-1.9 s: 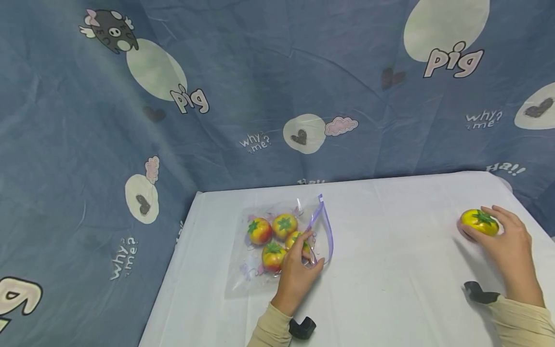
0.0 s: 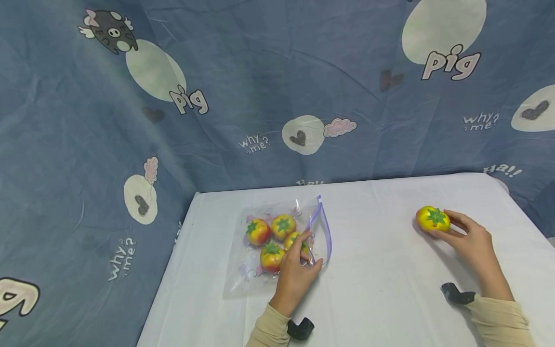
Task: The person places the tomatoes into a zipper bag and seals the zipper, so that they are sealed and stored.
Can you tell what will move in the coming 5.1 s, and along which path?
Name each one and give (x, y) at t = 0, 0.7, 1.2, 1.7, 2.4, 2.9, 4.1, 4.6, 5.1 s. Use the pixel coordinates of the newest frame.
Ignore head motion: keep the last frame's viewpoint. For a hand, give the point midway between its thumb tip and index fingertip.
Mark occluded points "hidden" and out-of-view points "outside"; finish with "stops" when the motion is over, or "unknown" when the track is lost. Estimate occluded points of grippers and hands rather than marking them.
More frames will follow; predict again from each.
yellow-red tomato: (433, 220) (400, 225) (381, 229) (364, 232) (345, 233) (341, 235) (336, 234) (330, 233) (324, 233)
right hand: (427, 219) (396, 225) (377, 230) (360, 232) (341, 234) (337, 235) (332, 234) (326, 233) (319, 233)

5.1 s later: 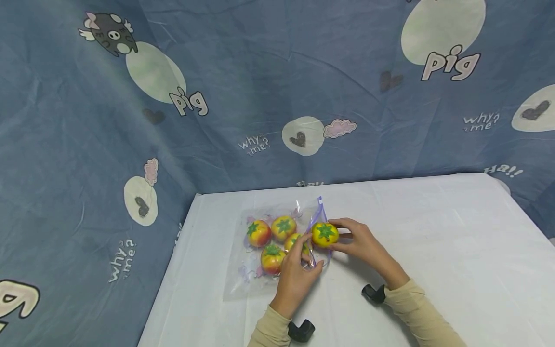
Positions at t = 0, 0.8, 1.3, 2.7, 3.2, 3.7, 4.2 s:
yellow-red tomato: (324, 234) (312, 236) (310, 237) (297, 242) stops
right hand: (320, 234) (307, 237) (307, 237) (301, 242) (300, 242) (304, 240) (316, 242)

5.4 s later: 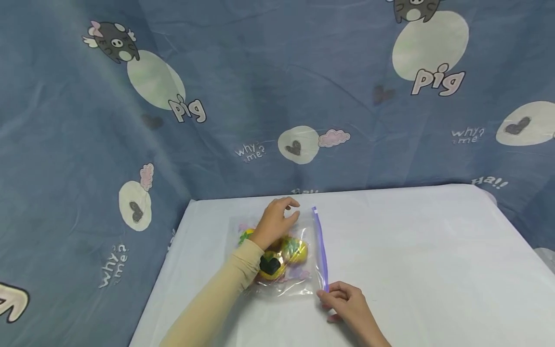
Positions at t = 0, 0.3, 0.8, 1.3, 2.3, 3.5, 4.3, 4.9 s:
yellow-red tomato: (295, 251) (295, 251) (295, 251) (294, 251) (318, 241) (306, 237) stops
clear zipper bag with purple seal: (277, 255) (278, 256) (278, 256) (278, 255) (309, 263) (311, 253) stops
yellow-red tomato: (247, 238) hidden hidden hidden (286, 277) (305, 288) stops
yellow-red tomato: hidden hidden hidden hidden (293, 247) (290, 260) stops
yellow-red tomato: hidden hidden hidden hidden (307, 302) (337, 289) stops
yellow-red tomato: (272, 269) (272, 269) (272, 269) (273, 266) (317, 271) (326, 258) stops
left hand: (291, 209) (297, 205) (298, 206) (300, 209) (276, 205) (252, 212) stops
right hand: (312, 290) (308, 290) (306, 286) (309, 288) (356, 243) (345, 201) stops

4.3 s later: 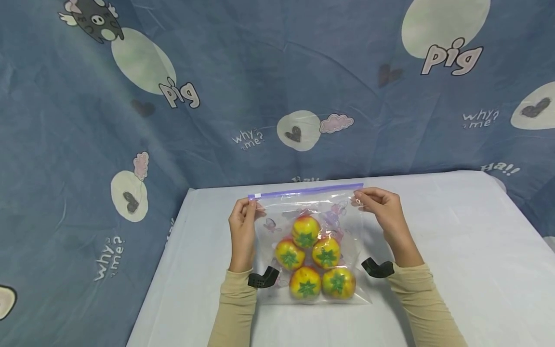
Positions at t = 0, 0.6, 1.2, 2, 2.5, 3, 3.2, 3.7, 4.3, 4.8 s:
right hand: (347, 193) (346, 194) (355, 175) (272, 188) (250, 195) (249, 200) (249, 201) (251, 202) (257, 203) (262, 204)

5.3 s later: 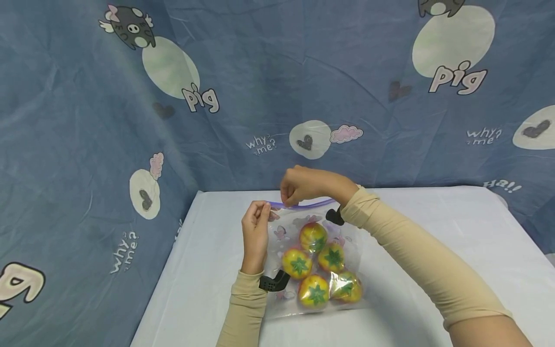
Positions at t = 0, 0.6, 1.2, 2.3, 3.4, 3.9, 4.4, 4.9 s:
right hand: (278, 205) (283, 205) (283, 206) (288, 205) (300, 205) (306, 205) (312, 204) (318, 204)

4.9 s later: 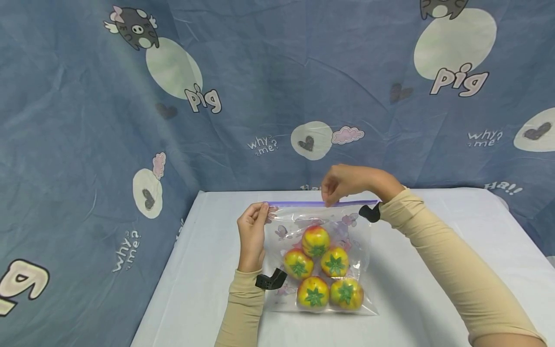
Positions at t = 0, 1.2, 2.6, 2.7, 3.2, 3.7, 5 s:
right hand: (319, 204) (333, 205) (348, 206) (350, 207) (354, 207) (356, 207) (345, 205)

